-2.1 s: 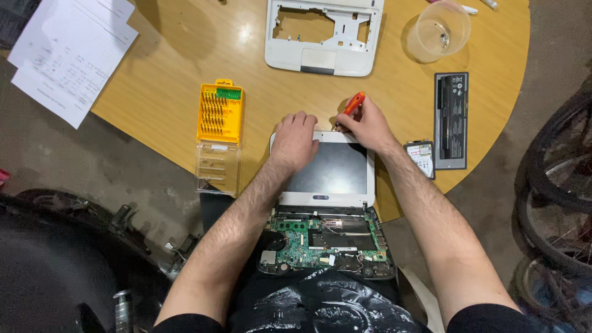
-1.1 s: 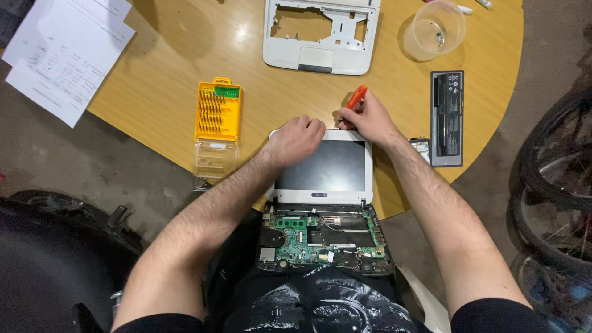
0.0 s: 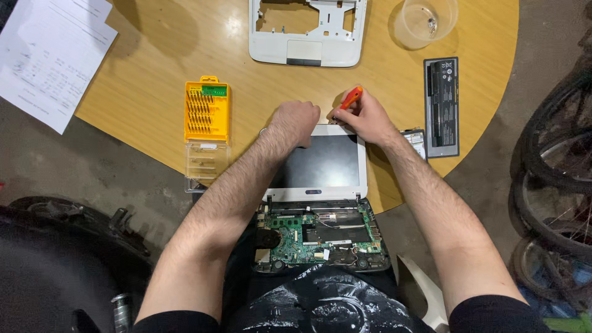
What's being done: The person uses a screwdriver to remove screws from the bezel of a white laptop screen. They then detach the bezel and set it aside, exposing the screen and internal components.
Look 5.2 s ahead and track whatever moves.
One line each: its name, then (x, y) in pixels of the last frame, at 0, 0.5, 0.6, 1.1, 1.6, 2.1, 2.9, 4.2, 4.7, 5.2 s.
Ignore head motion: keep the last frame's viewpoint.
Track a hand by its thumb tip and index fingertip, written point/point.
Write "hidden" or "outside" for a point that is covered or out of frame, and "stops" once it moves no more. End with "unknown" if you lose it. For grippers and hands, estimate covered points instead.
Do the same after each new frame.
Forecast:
orange-handled screwdriver: (348, 102) (327, 105) (323, 112) (337, 97) (334, 99) (359, 96) (385, 124) (348, 95) (341, 92) (351, 87)
left hand: (302, 136)/(309, 119) (300, 133)/(309, 121) (298, 132)/(307, 121) (298, 133)/(307, 118) (300, 133)/(308, 118) (314, 123)/(321, 121) (331, 119)/(334, 118) (322, 134)/(322, 118) (325, 138)/(324, 117) (325, 136)/(327, 116)
right hand: (336, 112)/(343, 98) (321, 121)/(328, 107) (320, 125)/(325, 113) (326, 112)/(332, 96) (322, 116)/(326, 103) (343, 109)/(352, 96) (378, 119)/(385, 118) (337, 108)/(341, 93) (332, 106)/(334, 95) (339, 97)/(342, 94)

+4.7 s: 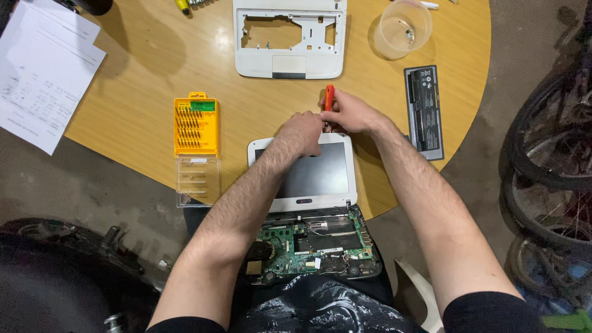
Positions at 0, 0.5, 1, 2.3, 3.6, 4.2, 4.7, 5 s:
orange-handled screwdriver: (328, 103) (337, 98) (375, 120) (373, 117) (398, 119) (283, 122) (277, 127) (278, 130)
white screen bezel: (302, 172) (303, 171) (306, 179) (307, 181) (313, 181) (307, 182) stops
left hand: (315, 148)/(314, 127) (314, 146)/(316, 126) (319, 147)/(324, 148) (328, 157)/(335, 150) (270, 167)/(262, 156) (259, 170)/(264, 156) (255, 172)/(260, 158) (255, 174)/(253, 154)
right hand: (320, 116)/(322, 106) (326, 107)/(329, 104) (353, 133)/(360, 121) (358, 134)/(360, 123) (384, 126)/(386, 122) (271, 141)/(278, 126) (269, 146)/(274, 132) (269, 148)/(274, 134)

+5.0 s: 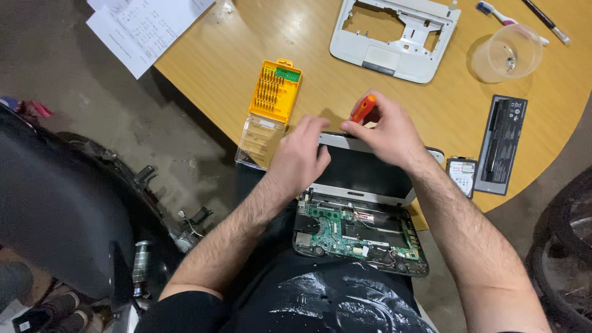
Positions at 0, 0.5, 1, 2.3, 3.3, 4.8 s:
orange-handled screwdriver: (361, 112) (357, 114) (346, 102) (354, 101) (364, 97) (422, 154)
left hand: (323, 148)/(330, 128) (323, 148)/(328, 130) (325, 150)/(324, 132) (310, 155)/(312, 144) (308, 177)/(311, 167) (331, 151)/(319, 140)
right hand: (346, 127)/(355, 115) (336, 126)/(351, 114) (331, 124)/(344, 107) (339, 115)/(343, 104) (352, 112)/(355, 103) (408, 157)/(418, 139)

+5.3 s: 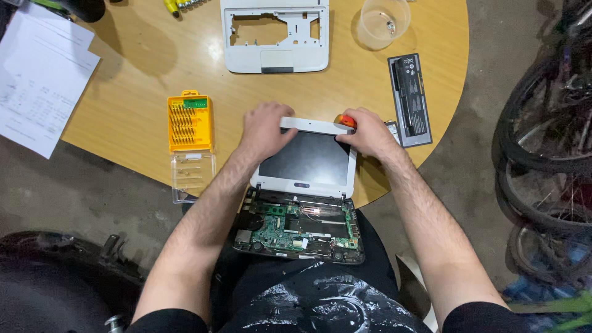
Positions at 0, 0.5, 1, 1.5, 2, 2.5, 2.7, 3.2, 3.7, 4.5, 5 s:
orange-handled screwdriver: (346, 120) (376, 135) (370, 157) (368, 166) (358, 156) (352, 135) (354, 136) (356, 135) (311, 140) (267, 141) (252, 143)
opened laptop with exposed motherboard: (300, 192) (301, 193) (303, 192) (303, 193) (305, 190) (297, 171) stops
white screen bezel: (306, 156) (307, 156) (308, 155) (306, 154) (303, 150) (294, 130) stops
left hand: (294, 128)/(287, 109) (294, 131)/(289, 117) (282, 130)/(271, 111) (260, 153)/(251, 146) (254, 168)/(252, 163) (240, 152)/(239, 146) (243, 155)/(241, 150) (257, 169)/(240, 145) (266, 174)/(253, 163) stops
right hand: (335, 140)/(341, 124) (353, 144)/(358, 137) (352, 166)/(357, 171) (351, 179)/(359, 171) (348, 165)/(356, 164) (341, 137)/(348, 138) (344, 138)/(352, 142) (349, 134)/(351, 139) (304, 141)/(302, 136) (258, 143)/(270, 124) (248, 151)/(243, 129)

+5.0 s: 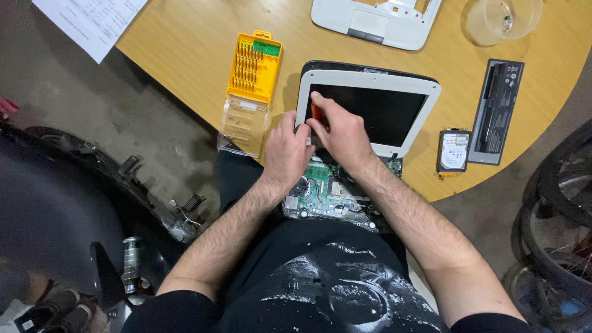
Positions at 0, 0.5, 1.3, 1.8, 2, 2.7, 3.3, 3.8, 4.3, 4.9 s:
orange-handled screwdriver: (316, 113) (331, 115) (355, 113) (352, 120) (354, 128) (390, 167) (429, 210) (436, 186) (450, 172) (461, 151)
white screen bezel: (364, 114) (365, 114) (365, 110) (360, 113) (361, 114) (361, 131) (364, 145) (374, 138) (392, 118) (367, 67)
left hand: (311, 149)/(305, 136) (314, 149)/(309, 136) (316, 149)/(311, 135) (334, 154)/(333, 140) (335, 155)/(333, 140) (349, 147)/(343, 143) (349, 153)/(347, 155) (351, 169)/(351, 168) (302, 140)/(305, 125) (296, 115)/(300, 113)
right hand: (309, 119)/(313, 95) (325, 118)/(336, 94) (348, 119)/(360, 93) (345, 126)/(355, 101) (349, 134)/(360, 111) (363, 130)/(366, 107) (404, 202)/(411, 197) (416, 174)/(419, 177) (436, 166)/(435, 157) (447, 138)/(449, 137)

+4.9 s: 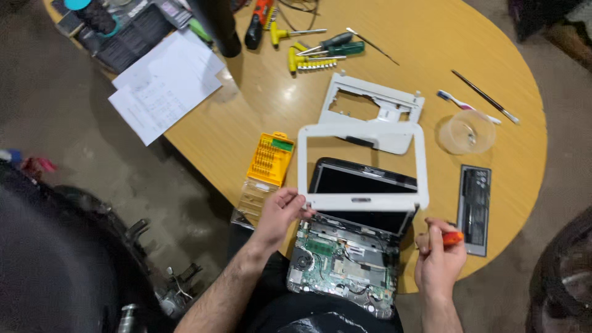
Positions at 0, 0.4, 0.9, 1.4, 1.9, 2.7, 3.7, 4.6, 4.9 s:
orange-handled screwdriver: (447, 240) (418, 256) (409, 264) (422, 272) (401, 273) (400, 283) (423, 249) (418, 254) (414, 254)
opened laptop with exposed motherboard: (353, 233) (353, 233) (353, 233) (353, 233) (352, 230) (344, 242) (344, 244) (345, 248) (344, 250)
white screen bezel: (363, 166) (246, 119) (228, 128) (232, 132) stops
left hand: (305, 198)/(308, 197) (246, 171)/(240, 167) (232, 169)/(227, 177) (281, 209)/(278, 216) (302, 228)/(298, 210) (293, 239)/(287, 225) (301, 221)/(301, 211) (298, 224)/(301, 220) (297, 227)/(299, 223)
right hand: (433, 226)/(435, 225) (403, 247)/(403, 247) (395, 254)/(396, 252) (404, 266)/(410, 260) (387, 266)/(399, 248) (388, 280)/(394, 263) (421, 247)/(421, 238) (409, 249)/(427, 244) (407, 252)/(420, 241)

